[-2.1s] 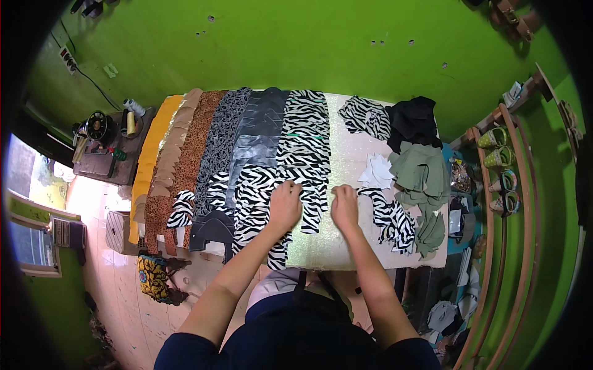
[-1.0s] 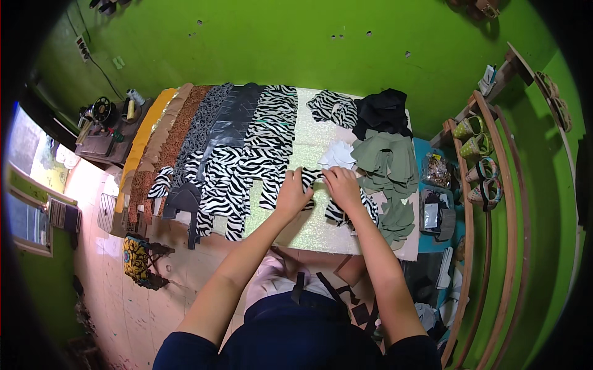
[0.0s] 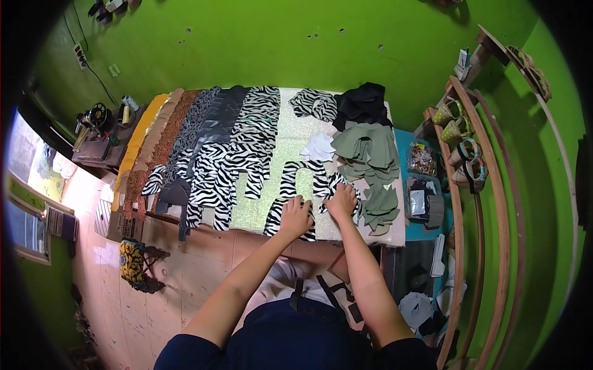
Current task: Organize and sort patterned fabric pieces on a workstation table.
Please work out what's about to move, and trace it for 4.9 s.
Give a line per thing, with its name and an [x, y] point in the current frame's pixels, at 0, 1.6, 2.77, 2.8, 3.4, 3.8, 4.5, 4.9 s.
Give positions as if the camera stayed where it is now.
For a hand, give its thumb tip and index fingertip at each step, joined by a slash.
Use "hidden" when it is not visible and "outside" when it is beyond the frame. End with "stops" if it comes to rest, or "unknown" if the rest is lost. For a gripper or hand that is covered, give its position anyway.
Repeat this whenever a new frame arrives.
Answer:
U-shaped zebra-print fabric piece: [285, 209] [285, 209] hidden hidden [284, 211] [246, 178] hidden hidden
U-shaped zebra-print fabric piece: [341, 191] [322, 200] [292, 207] [292, 207] [284, 209] [247, 177] [246, 171] [246, 171]
left hand: [310, 217]/[308, 201] [311, 199]/[311, 196] [280, 211]/[273, 203] [279, 210]/[274, 201] [270, 209]/[267, 204] [233, 180]/[230, 174] [252, 179]/[253, 172] [294, 192]/[285, 174]
right hand: [329, 198]/[341, 188] [330, 199]/[329, 191] [304, 210]/[309, 201] [304, 210]/[309, 201] [297, 211]/[300, 202] [262, 183]/[265, 175] [294, 177]/[298, 170] [315, 178]/[328, 170]

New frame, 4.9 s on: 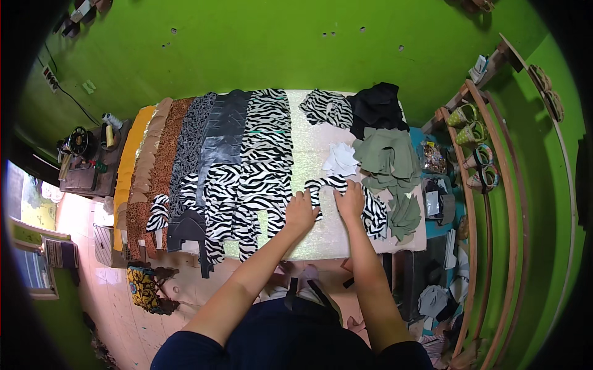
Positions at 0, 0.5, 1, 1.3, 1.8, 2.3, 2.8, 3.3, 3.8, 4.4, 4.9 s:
U-shaped zebra-print fabric piece: [327, 183] [323, 187] [321, 191] [312, 203] [308, 216] [304, 217] hidden hidden hidden [306, 210] [261, 207]
U-shaped zebra-print fabric piece: [374, 211] [374, 211] [374, 211] [374, 211] [374, 211] [330, 230] [309, 215] [308, 214] [311, 213] [305, 207] [260, 205]
left hand: [318, 209]/[305, 191] [315, 211]/[296, 188] [316, 208]/[291, 192] [300, 222]/[286, 208] [290, 234]/[286, 222] [324, 234]/[318, 230] [296, 219]/[293, 216] [292, 220]/[291, 217] [294, 219]/[294, 213] [292, 211]/[286, 204] [245, 209]/[241, 199]
right hand: [337, 191]/[349, 182] [331, 201]/[341, 186] [336, 198]/[343, 185] [330, 212]/[334, 201] [336, 227]/[333, 210] [335, 223]/[329, 220] [318, 217]/[323, 209] [319, 216]/[324, 202] [319, 216]/[326, 205] [318, 205]/[322, 193] [276, 207]/[278, 196]

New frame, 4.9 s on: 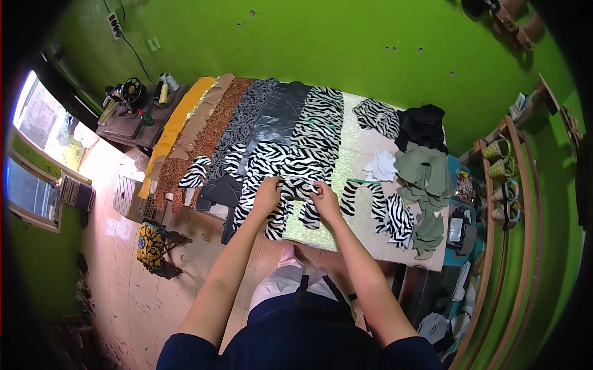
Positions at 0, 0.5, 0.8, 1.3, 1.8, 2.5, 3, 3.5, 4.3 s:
zebra-print fabric piece with green edge: [364, 186] [364, 186] [364, 186] [353, 192] [351, 202] [339, 198] [339, 198] hidden hidden
U-shaped zebra-print fabric piece: [399, 217] [399, 217] [399, 217] [399, 217] [394, 208] [377, 217] [353, 200] [349, 201] [352, 204]
left hand: [281, 189]/[279, 179] [282, 187]/[284, 175] [327, 196]/[330, 190] [345, 207]/[344, 193] [349, 217]/[349, 204] [361, 220]/[358, 211] [336, 200]/[331, 201] [333, 202]/[327, 202] [334, 203]/[339, 197]
right hand: [310, 195]/[314, 186] [310, 198]/[313, 189] [356, 198]/[361, 189] [360, 204]/[370, 195] [383, 216]/[397, 207] [374, 226]/[380, 207] [357, 209]/[361, 203] [355, 209]/[361, 200] [364, 209]/[365, 202]

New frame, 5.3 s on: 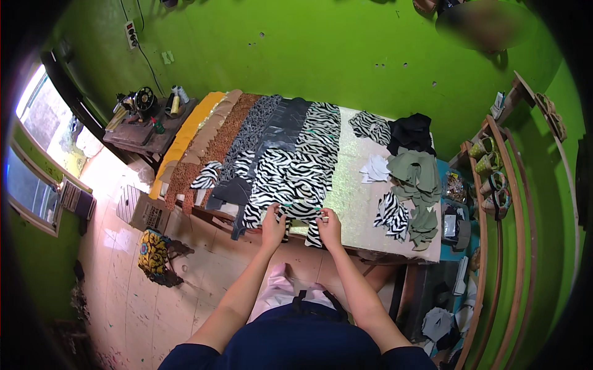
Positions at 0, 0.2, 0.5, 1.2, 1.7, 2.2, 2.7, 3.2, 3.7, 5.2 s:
U-shaped zebra-print fabric piece: [300, 212] [294, 204] [295, 201] [302, 199] stops
stack of zebra-print fabric pieces: [371, 127] [371, 127] [371, 127] [371, 127] [370, 127] [364, 130] [364, 120] [384, 174] [369, 187] [366, 184]
left hand: [284, 216]/[277, 205] [281, 206]/[277, 197] [280, 206]/[280, 196] [331, 162]/[330, 159] [365, 134]/[356, 120] [360, 130]/[351, 116] [360, 118]/[352, 98] [378, 166]/[365, 150] [362, 181]/[350, 162] [370, 229]/[372, 213]
right hand: [316, 219]/[321, 210] [312, 212]/[315, 206] [313, 210]/[315, 206] [362, 168]/[363, 166] [372, 134]/[379, 124] [367, 131]/[374, 120] [371, 120]/[378, 104] [390, 165]/[393, 146] [372, 178]/[376, 162] [390, 218]/[404, 212]

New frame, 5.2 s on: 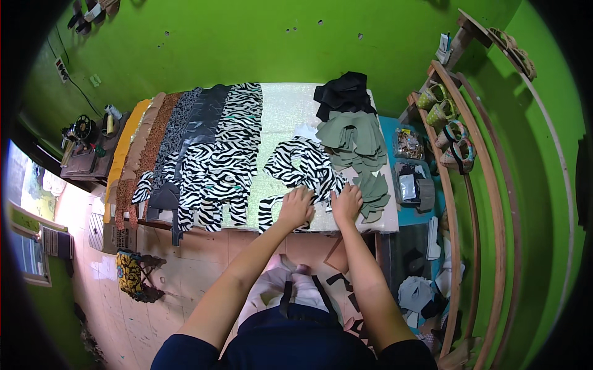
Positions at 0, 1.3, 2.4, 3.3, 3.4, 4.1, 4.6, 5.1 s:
U-shaped zebra-print fabric piece: [279, 203] [276, 206] hidden [282, 204] [269, 200] [225, 198] [229, 195] hidden
U-shaped zebra-print fabric piece: [335, 188] [311, 195] [281, 201] [282, 202] [269, 198] [226, 195] [231, 193] [222, 202]
left hand: [312, 208]/[311, 191] [297, 199]/[292, 200] [272, 211]/[264, 212] [268, 210]/[261, 200] [258, 206]/[249, 193] [216, 206]/[209, 193] [219, 198]/[216, 190] [285, 173]/[274, 168]
right hand: [334, 192]/[348, 184] [315, 196]/[315, 188] [293, 205]/[297, 195] [295, 204]/[298, 196] [286, 199]/[289, 188] [243, 201]/[247, 188] [249, 198]/[251, 196] [310, 168]/[322, 160]

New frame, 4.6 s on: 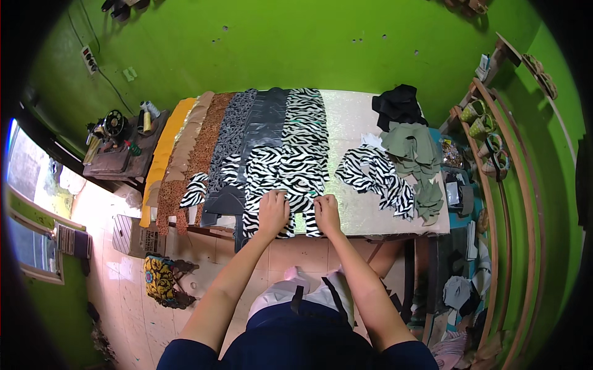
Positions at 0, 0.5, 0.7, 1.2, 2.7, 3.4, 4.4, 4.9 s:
U-shaped zebra-print fabric piece: [300, 198] [292, 207] stops
U-shaped zebra-print fabric piece: [367, 158] [367, 158] [364, 157] [360, 152] [349, 209] [345, 210] hidden hidden
U-shaped zebra-print fabric piece: [398, 196] [398, 196] [398, 196] [398, 196] [392, 193] [391, 186] [351, 204] [352, 206]
left hand: [287, 202]/[285, 194] [349, 178]/[337, 173] [355, 176]/[337, 169] [352, 169]/[333, 158] [377, 205]/[373, 197] [383, 192]/[377, 181] [338, 208]/[333, 206] [338, 212]/[335, 201]
right hand: [316, 203]/[317, 201] [372, 174]/[383, 166] [368, 177]/[381, 166] [371, 162]/[375, 158] [390, 192]/[398, 186] [396, 179]/[393, 177] [358, 204]/[360, 200] [361, 206]/[362, 199]

